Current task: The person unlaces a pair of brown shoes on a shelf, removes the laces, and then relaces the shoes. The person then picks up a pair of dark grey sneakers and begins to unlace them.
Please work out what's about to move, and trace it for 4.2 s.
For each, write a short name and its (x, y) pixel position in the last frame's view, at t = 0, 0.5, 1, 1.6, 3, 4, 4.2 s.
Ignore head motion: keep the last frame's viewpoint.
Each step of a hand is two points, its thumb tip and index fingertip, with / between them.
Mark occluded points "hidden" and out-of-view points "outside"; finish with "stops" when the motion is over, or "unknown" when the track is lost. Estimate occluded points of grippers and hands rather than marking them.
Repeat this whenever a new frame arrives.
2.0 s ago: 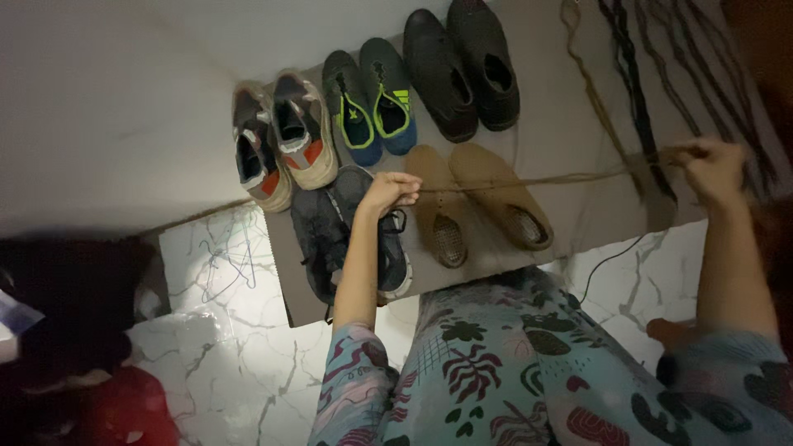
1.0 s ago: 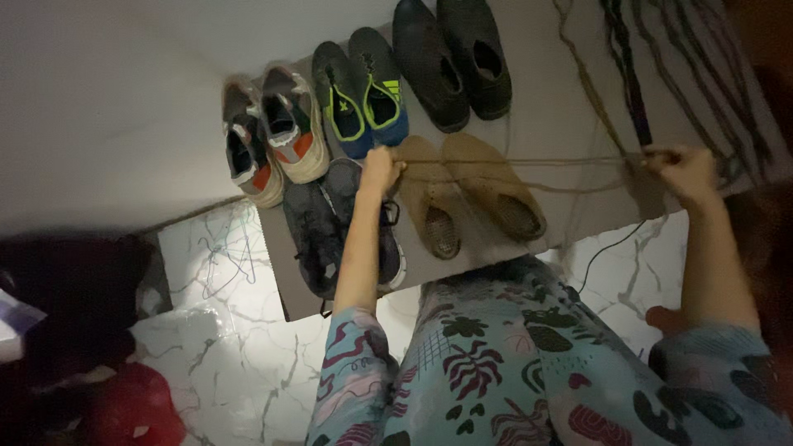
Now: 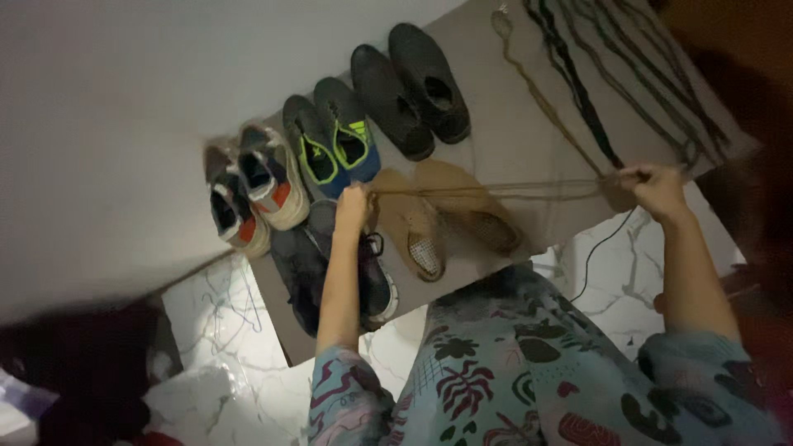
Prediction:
brown shoelace: (498, 190) (525, 164) (658, 140) (636, 66) (532, 65) (526, 102) (524, 104)
left hand: (371, 195)/(374, 189) (410, 114)/(409, 107) (507, 170)/(508, 165) (567, 213)/(569, 209) (484, 196)/(478, 191) outside outside
right hand: (624, 185)/(620, 176) (679, 205)/(675, 200) outside outside outside (645, 182)/(649, 176) (619, 187)/(626, 180)

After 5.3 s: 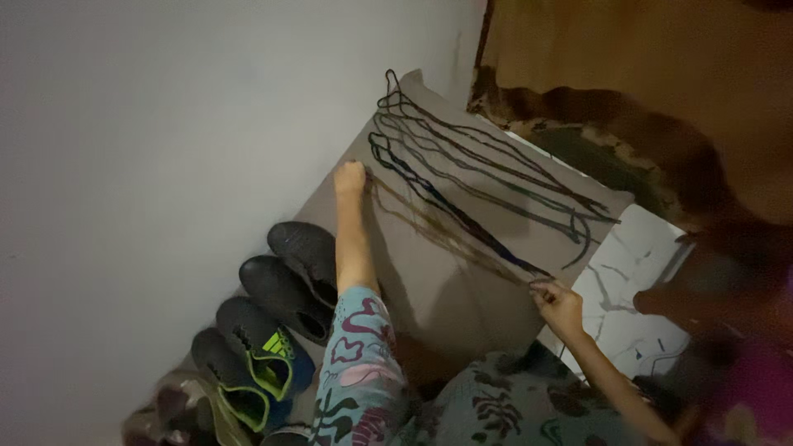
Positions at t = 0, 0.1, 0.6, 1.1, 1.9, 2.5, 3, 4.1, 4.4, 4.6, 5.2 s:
brown shoelace: (446, 233) (448, 235) (448, 233) (455, 261) stops
brown shoe: (369, 424) (369, 424) (369, 424) (369, 424) (369, 424) (369, 424) (369, 424) (369, 424) (412, 430) (412, 435) outside
brown shoe: (433, 361) (433, 361) (433, 361) (433, 361) (433, 361) (433, 361) (433, 361) (439, 371) (444, 379) (443, 386) outside
dark grey sneaker: outside outside outside outside outside outside (381, 423) outside outside outside outside
left hand: (359, 172)/(356, 175) (362, 171)/(361, 173) (360, 171)/(357, 170) (339, 286)/(332, 279) outside outside outside outside outside outside outside
right hand: (533, 292)/(534, 283) (533, 294)/(534, 284) (542, 294)/(547, 280) (536, 304)/(535, 291) (462, 440)/(452, 436) outside outside (453, 422)/(468, 393) (456, 435)/(471, 396) (456, 427)/(464, 404) outside

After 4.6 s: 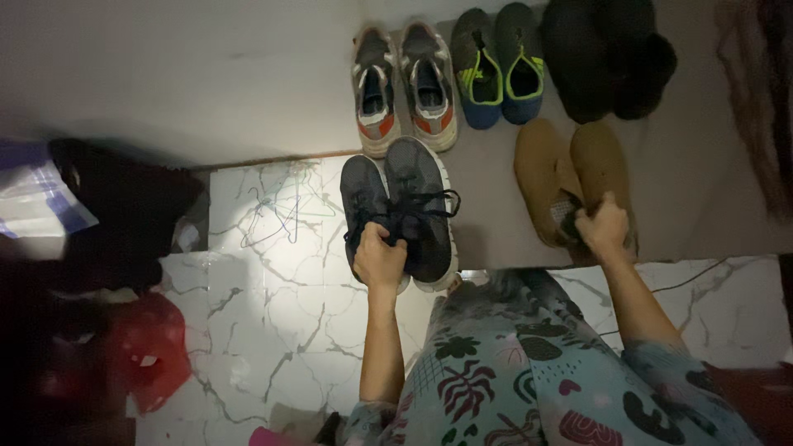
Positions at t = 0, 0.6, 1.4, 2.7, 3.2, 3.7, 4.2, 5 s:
brown shoe: (546, 182) (408, 204) (398, 214) (425, 218) stops
brown shoe: (602, 181) (456, 191) (447, 207) (479, 220) stops
dark grey sneaker: (364, 213) (277, 275) (279, 259) (549, 171) (590, 210) (587, 216) (615, 213) (607, 219)
dark grey sneaker: (420, 212) (327, 249) (343, 246) (659, 171) (695, 208) (717, 217) (748, 207) (748, 207)
black shoelace: (359, 225) (270, 292) (286, 281) (605, 178) (620, 224) (619, 229) (641, 223) (654, 227)
left hand: (399, 241)/(383, 234) (320, 293)/(299, 296) (326, 294)/(303, 298) (622, 198)/(608, 184) (601, 240)/(583, 227) (596, 243)/(586, 223) (626, 226)/(614, 223) (615, 232)/(603, 225)
right hand: (581, 211)/(604, 205) (460, 225)/(471, 213) (457, 230)/(464, 224) (748, 242)/(753, 240) (677, 240)/(697, 212) (697, 251)/(705, 221) (657, 232)/(652, 217) (629, 244)/(630, 224)

